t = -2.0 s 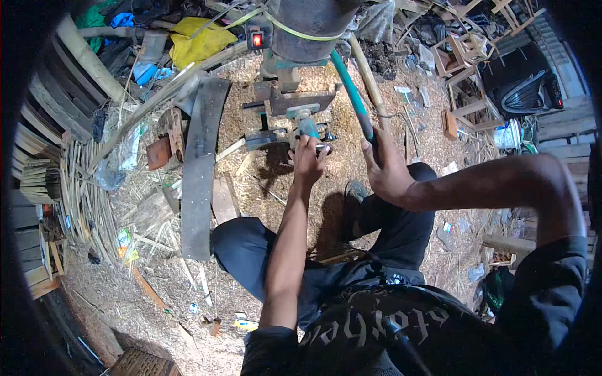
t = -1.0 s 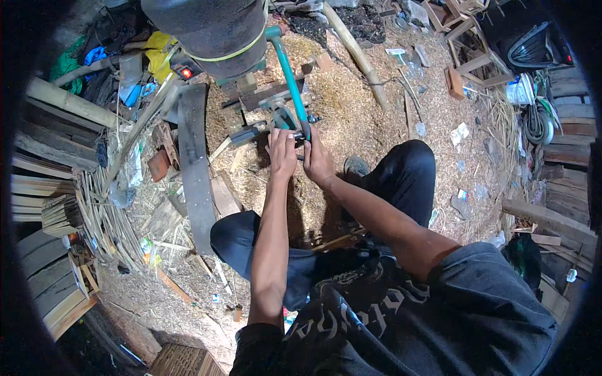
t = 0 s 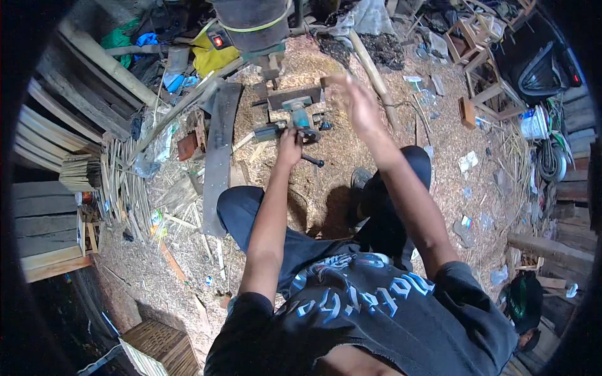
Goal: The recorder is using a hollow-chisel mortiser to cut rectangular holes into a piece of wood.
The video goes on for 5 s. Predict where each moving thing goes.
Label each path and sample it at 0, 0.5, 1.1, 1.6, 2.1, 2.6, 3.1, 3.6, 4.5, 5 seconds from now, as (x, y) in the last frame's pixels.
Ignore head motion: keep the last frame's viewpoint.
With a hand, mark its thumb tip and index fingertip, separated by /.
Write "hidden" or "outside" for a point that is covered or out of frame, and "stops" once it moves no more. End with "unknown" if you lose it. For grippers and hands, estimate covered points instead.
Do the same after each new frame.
left hand: (301, 133)/(300, 127) (294, 125)/(289, 117) (245, 70)/(220, 47) (279, 124)/(276, 129) (295, 131)/(288, 137) (293, 132)/(285, 142) (293, 131)/(296, 141) (295, 129)/(297, 140) (296, 134)/(294, 142) (304, 131)/(295, 135)
right hand: (350, 76)/(330, 78) (318, 116)/(317, 117) (301, 110)/(300, 109) (319, 121)/(323, 125) (308, 126)/(310, 136) (302, 123)/(306, 136) (303, 129)/(307, 137) (307, 127)/(308, 137) (307, 129)/(310, 137) (325, 132)/(305, 136)

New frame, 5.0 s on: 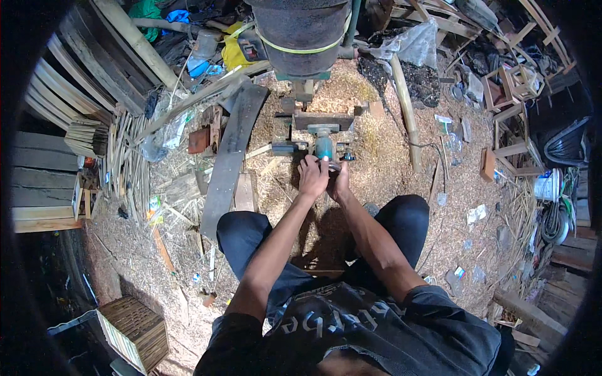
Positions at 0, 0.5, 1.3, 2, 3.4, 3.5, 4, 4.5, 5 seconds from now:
left hand: (325, 159)/(314, 161) (308, 155)/(313, 161) (303, 155)/(306, 163) (301, 156)/(307, 163) (302, 153)/(311, 160) (308, 153)/(307, 155) (302, 117)/(290, 115) (296, 125)/(290, 120) (291, 137)/(293, 137)
right hand: (345, 161)/(323, 161) (336, 157)/(331, 159) (328, 156)/(335, 157) (342, 158)/(332, 166) (337, 156)/(333, 158) (339, 159)/(336, 162) (349, 114)/(356, 112) (344, 118)/(351, 118) (353, 160)/(361, 158)

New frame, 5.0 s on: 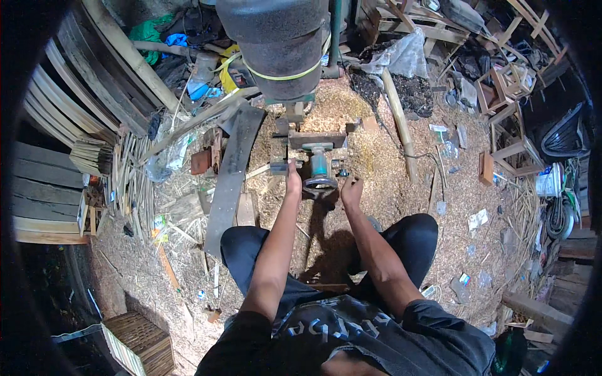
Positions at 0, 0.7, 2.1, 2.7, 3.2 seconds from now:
dark wooden block with slot: (319, 131) (323, 130) (384, 124) (389, 102) (318, 133)
left hand: (288, 157)/(290, 156) (303, 148)/(293, 140) (363, 148)/(350, 132) (344, 142)/(340, 135) (282, 216)/(247, 159)
right hand: (349, 175)/(357, 173) (339, 131)/(351, 130) (401, 125)/(412, 129) (441, 159)/(469, 139) (427, 213)/(449, 135)

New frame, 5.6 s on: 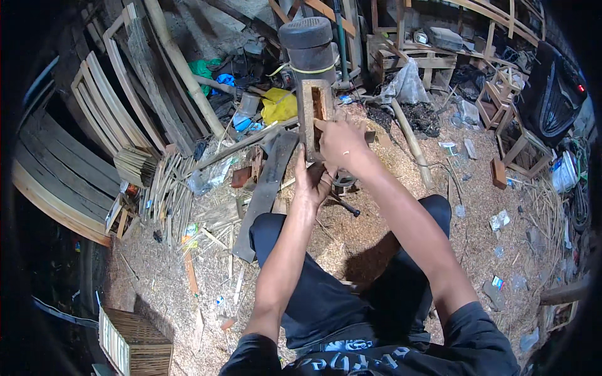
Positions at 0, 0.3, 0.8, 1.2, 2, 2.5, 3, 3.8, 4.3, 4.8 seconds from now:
dark wooden block with slot: (316, 113) (312, 109) (350, 81) (335, 113) (331, 129) (337, 131) (333, 126) (337, 126) (330, 120) (312, 118)
left hand: (300, 144)/(324, 142) (295, 134)/(310, 134) (232, 109)/(258, 99) (263, 115)/(285, 114) (285, 122)/(304, 120) (326, 155)/(306, 127) (322, 151)/(302, 117) (316, 148)/(294, 114) (310, 141)/(287, 117) (287, 124)/(308, 118)
right hand: (326, 140)/(320, 123) (357, 83)/(372, 78) (367, 104)/(380, 94) (357, 130)/(375, 110) (359, 110)/(360, 122) (375, 105)/(366, 129) (377, 110)/(377, 96) (381, 112)/(373, 103) (375, 111)/(370, 105) (340, 138)/(357, 114)

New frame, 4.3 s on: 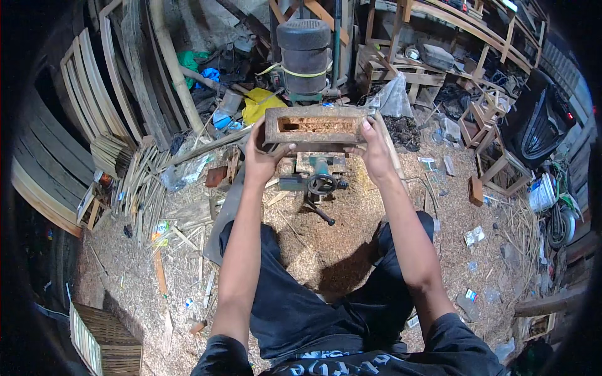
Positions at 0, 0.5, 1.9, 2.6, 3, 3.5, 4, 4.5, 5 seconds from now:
dark wooden block with slot: (317, 127) (298, 122) (300, 131) (288, 130) (311, 129) (305, 136) (344, 111) (321, 120) (330, 125)
left hand: (294, 146)/(273, 118) (272, 126)/(293, 122) (301, 136)/(276, 124) (282, 135)/(260, 123) (319, 152)/(287, 115) (294, 135)/(285, 124) (257, 120)/(284, 115) (242, 130)/(275, 117) (257, 129)/(286, 124)
right hand: (366, 122)/(360, 115) (326, 146)/(345, 123) (316, 175)/(319, 147) (315, 171)/(308, 157) (314, 174)/(321, 158) (350, 132)/(352, 132) (371, 108)/(387, 99) (349, 120)/(366, 108) (353, 123)/(371, 109)

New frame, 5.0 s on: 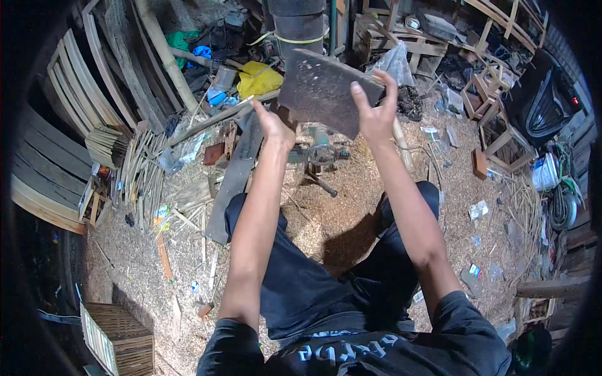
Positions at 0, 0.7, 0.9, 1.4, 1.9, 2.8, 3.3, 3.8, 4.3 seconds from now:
dark wooden block with slot: (329, 92) (331, 106) (331, 105) (333, 105) (331, 108) (324, 105) (333, 103) (325, 97) (333, 94)
left hand: (251, 100)/(282, 94) (277, 89)/(300, 91) (274, 86)/(296, 83) (272, 90)/(288, 87) (270, 91)/(285, 86) (271, 96)/(288, 93) (280, 92)/(289, 93) (287, 95)/(290, 104) (297, 95)/(308, 105)
right hand: (355, 89)/(374, 74) (386, 85)/(363, 83) (388, 86)/(365, 79) (391, 83)/(365, 79) (388, 88)/(364, 81) (382, 89)/(355, 92) (382, 87)/(367, 98) (367, 97)/(366, 96) (399, 82)/(374, 79)

